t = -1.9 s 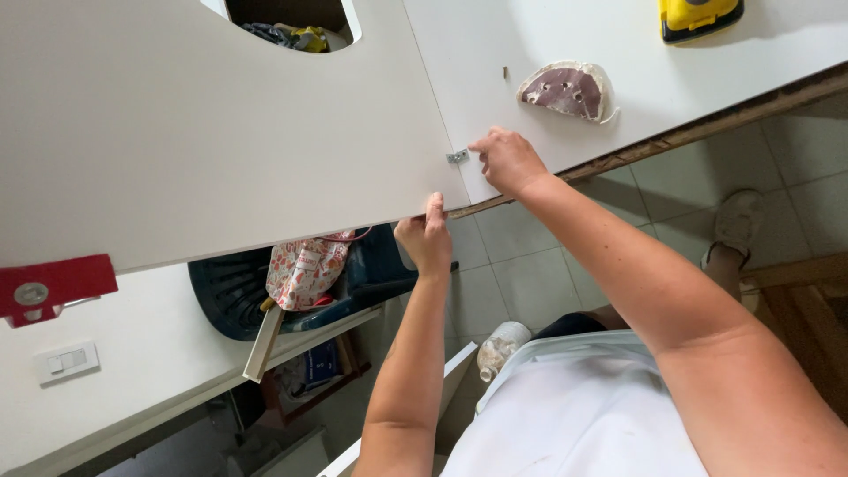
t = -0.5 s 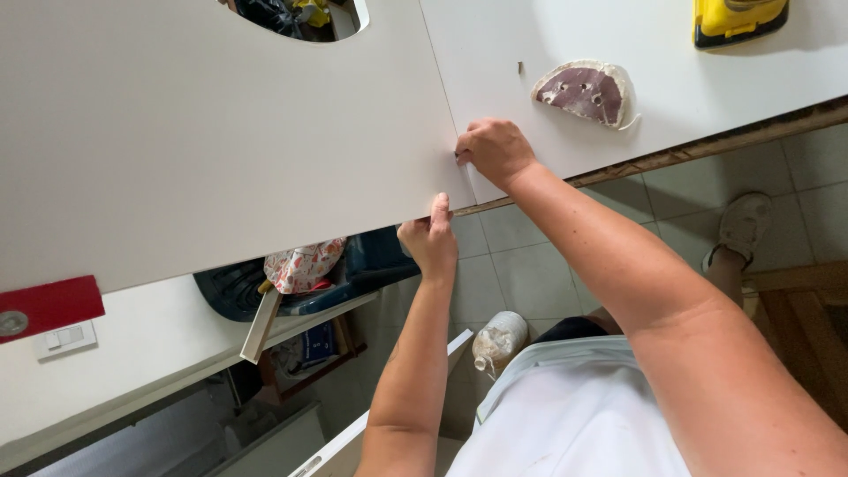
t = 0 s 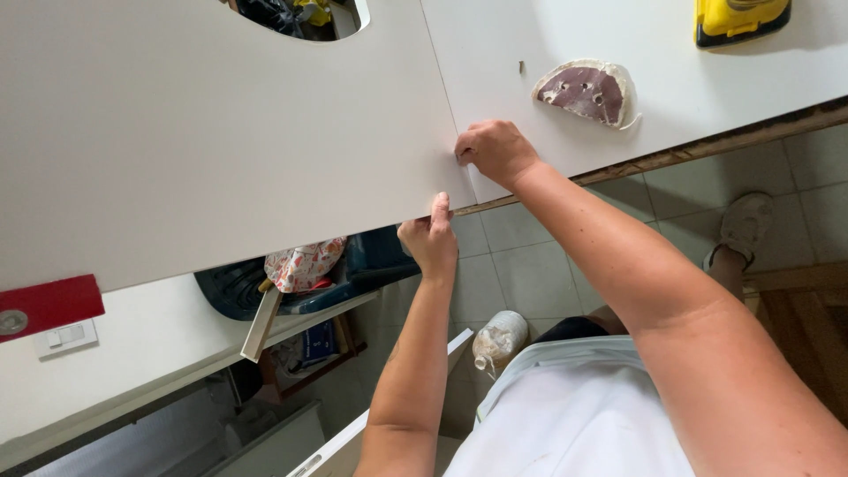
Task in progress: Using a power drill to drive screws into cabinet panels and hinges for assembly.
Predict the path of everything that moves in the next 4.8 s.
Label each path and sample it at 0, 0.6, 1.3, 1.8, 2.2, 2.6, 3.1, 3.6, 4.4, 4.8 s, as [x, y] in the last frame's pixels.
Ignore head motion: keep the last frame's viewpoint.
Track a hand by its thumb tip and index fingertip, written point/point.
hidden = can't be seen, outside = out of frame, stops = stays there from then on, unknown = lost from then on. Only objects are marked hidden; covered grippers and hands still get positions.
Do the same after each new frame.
left hand: [443, 194]/[448, 209] [443, 195]/[448, 210] [442, 195]/[448, 209] [442, 195]/[447, 207] [441, 195]/[450, 210] [441, 193]/[445, 207] [442, 192]/[447, 205] [438, 203]/[427, 202] stops
right hand: [461, 153]/[465, 155] [462, 149]/[465, 151] [455, 147]/[467, 148] [455, 145]/[468, 149] [461, 155]/[465, 156] [462, 149]/[463, 151] [491, 196]/[488, 190] [488, 189]/[491, 190] stops

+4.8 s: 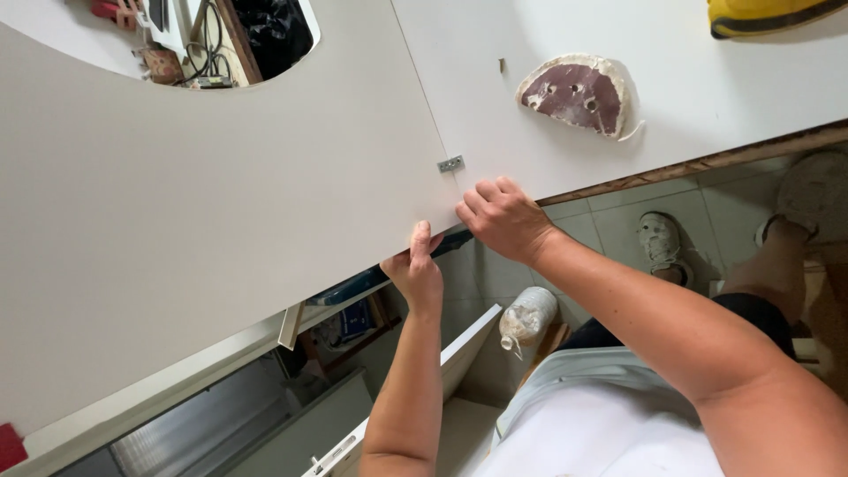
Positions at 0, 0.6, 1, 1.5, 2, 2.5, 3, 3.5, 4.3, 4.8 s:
right hand: [473, 206]/[474, 215] [477, 208]/[470, 208] [475, 196]/[457, 186] [451, 160]/[454, 165] [452, 164]/[454, 171] [445, 165]/[450, 166] [442, 168]/[453, 166] [448, 166]/[449, 169] [454, 160]/[455, 166] [452, 164]/[456, 167]

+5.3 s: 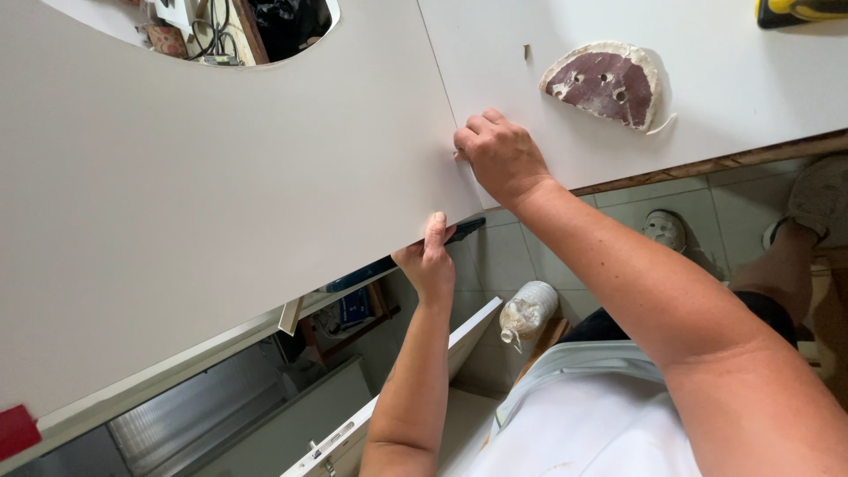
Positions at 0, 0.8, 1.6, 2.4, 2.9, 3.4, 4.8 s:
yellow cordless drill: [802, 11] [802, 11] [802, 11] [789, 62] [781, 91] [656, 158] [617, 126]
left hand: [442, 217]/[427, 210] [442, 219]/[430, 213] [442, 218]/[430, 213] [439, 213]/[442, 253] [437, 217]/[440, 258] [436, 213]/[448, 231] [449, 212]/[454, 228]

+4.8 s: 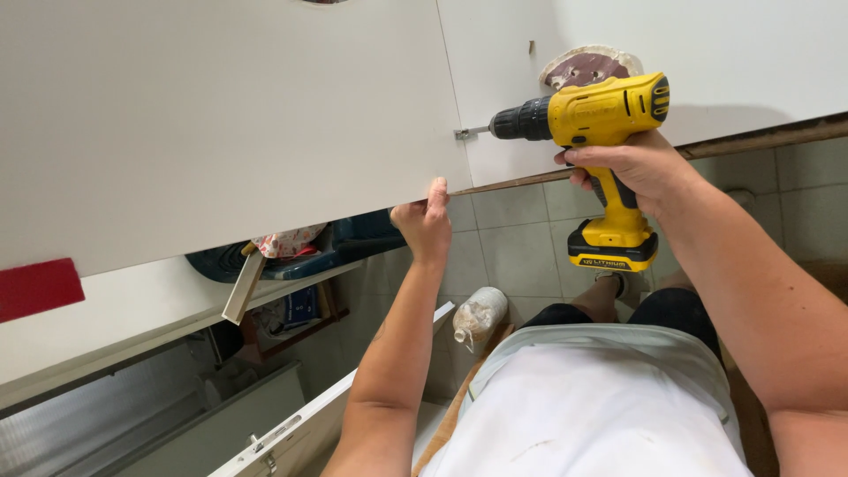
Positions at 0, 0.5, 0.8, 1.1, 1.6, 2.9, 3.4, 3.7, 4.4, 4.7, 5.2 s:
left hand: [441, 183]/[444, 199] [444, 182]/[447, 198] [444, 182]/[446, 195] [442, 181]/[445, 195] [441, 183]/[443, 195] [464, 205]/[456, 192] [478, 193]/[467, 196] [471, 187]/[458, 199] [463, 179]/[457, 195] stops
right hand: [560, 158]/[568, 145] [560, 153]/[568, 146] [559, 154]/[566, 147] [555, 149]/[568, 140] [554, 146]/[567, 137] [554, 149]/[566, 138] [554, 155]/[566, 144] [553, 156]/[565, 143] [547, 151]/[566, 143] [541, 159]/[560, 153] [525, 154]/[557, 142]

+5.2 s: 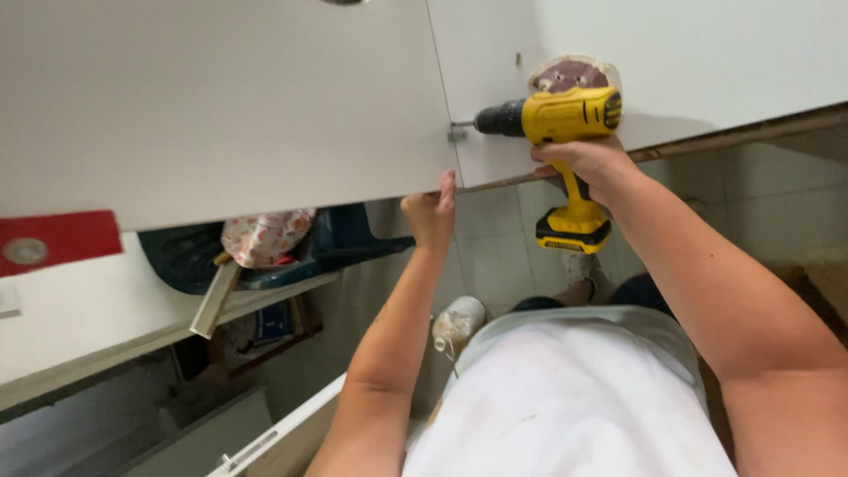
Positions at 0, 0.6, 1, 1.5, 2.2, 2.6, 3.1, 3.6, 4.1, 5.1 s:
yellow cordless drill: [562, 122] [605, 256] [505, 327] [532, 333] [700, 364] outside [834, 249] [770, 225] [843, 274] outside
left hand: [446, 175]/[445, 194] [550, 323]/[544, 268] [529, 363]/[523, 314] [554, 366]/[540, 303] [752, 367]/[706, 357] outside outside/[823, 250] [786, 233]/[767, 240] [844, 241]/[829, 262] outside
right hand: [516, 143]/[542, 136] [573, 273]/[589, 228] [553, 360]/[495, 305] [560, 414]/[539, 361] [778, 335]/[779, 330] [846, 303]/[838, 308] outside [840, 202]/[840, 203] outside outside

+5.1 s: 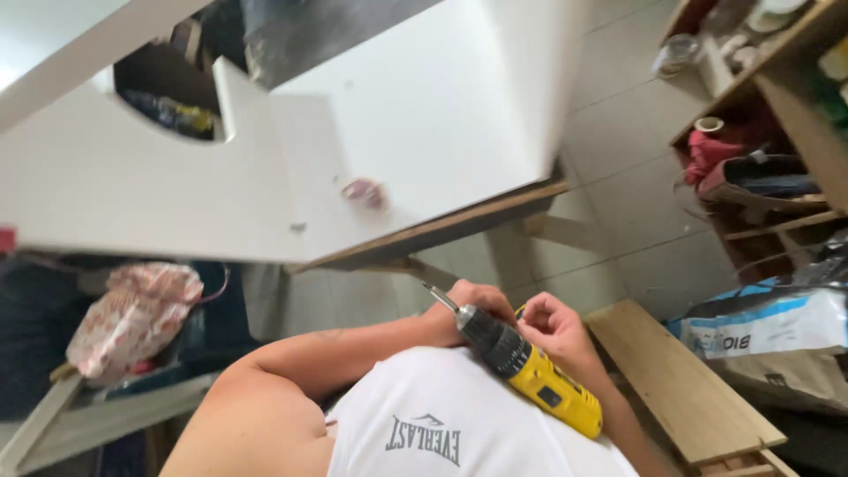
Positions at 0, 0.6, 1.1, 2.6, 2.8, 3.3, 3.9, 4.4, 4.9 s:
yellow cordless drill: [533, 376] [360, 387] [384, 297] [364, 229] [361, 219] [365, 205] stops
small metal screw: hidden hidden [310, 291] [319, 228] [312, 223] [282, 210] [280, 203] stops
left hand: [504, 333]/[511, 325] [309, 324]/[311, 332] [313, 299]/[312, 300] [313, 227]/[321, 223] [308, 223]/[316, 217] [322, 231]/[326, 228] [290, 282]/[264, 269] [297, 258]/[295, 277] [296, 261]/[294, 276]
right hand: [515, 330]/[525, 321] [380, 373]/[356, 362] [392, 320]/[389, 293] [354, 245]/[362, 246] [352, 237]/[360, 236] [354, 224]/[358, 222] stops

